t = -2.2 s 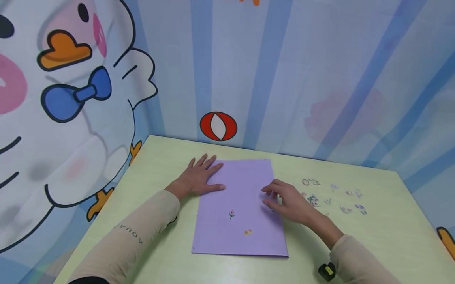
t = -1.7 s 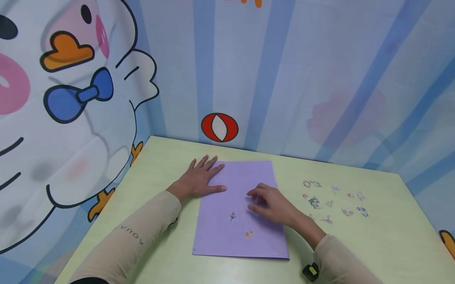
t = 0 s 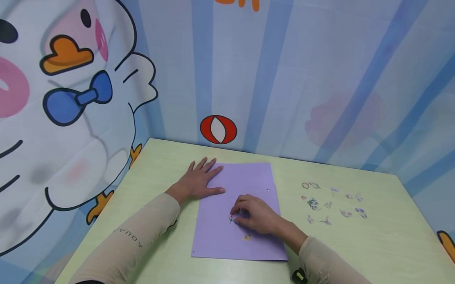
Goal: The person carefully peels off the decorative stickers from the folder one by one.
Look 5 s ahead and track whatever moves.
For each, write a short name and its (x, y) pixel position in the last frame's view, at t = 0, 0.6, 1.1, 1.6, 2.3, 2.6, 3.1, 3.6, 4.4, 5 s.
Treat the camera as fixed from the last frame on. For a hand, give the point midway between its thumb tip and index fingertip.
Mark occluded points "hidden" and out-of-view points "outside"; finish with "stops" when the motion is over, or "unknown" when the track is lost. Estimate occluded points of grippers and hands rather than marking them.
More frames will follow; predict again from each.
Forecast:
pink flower sticker: (231, 219) (231, 219) (231, 219) (234, 216) (254, 207) (268, 202) (282, 200) (299, 200) (331, 209) (338, 223)
right hand: (231, 211) (231, 210) (232, 209) (236, 207) (257, 201) (268, 196) (280, 193) (294, 192) (326, 202) (326, 214)

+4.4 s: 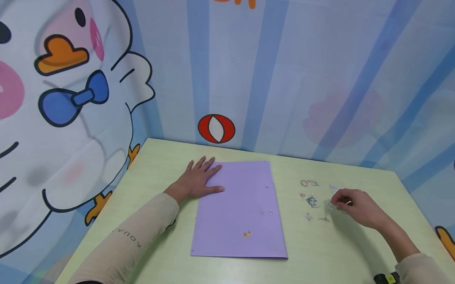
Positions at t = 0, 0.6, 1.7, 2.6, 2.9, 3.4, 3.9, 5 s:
pink flower sticker: (329, 205) (336, 219) hidden (337, 221) stops
right hand: (324, 199) (325, 211) (300, 201) (264, 209) (254, 217) (245, 224) (244, 225) (243, 220)

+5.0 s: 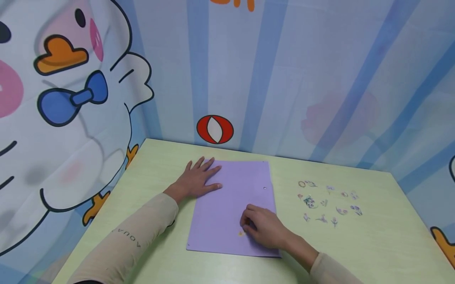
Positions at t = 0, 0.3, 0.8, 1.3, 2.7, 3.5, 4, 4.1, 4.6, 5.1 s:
orange sticker: (242, 233) (242, 233) (243, 232) (244, 233) (245, 229) (252, 223) (297, 207) (305, 202) (336, 207) (349, 220)
right hand: (241, 220) (242, 219) (244, 220) (246, 219) (244, 221) (253, 216) (292, 201) (300, 199) (328, 201) (341, 213)

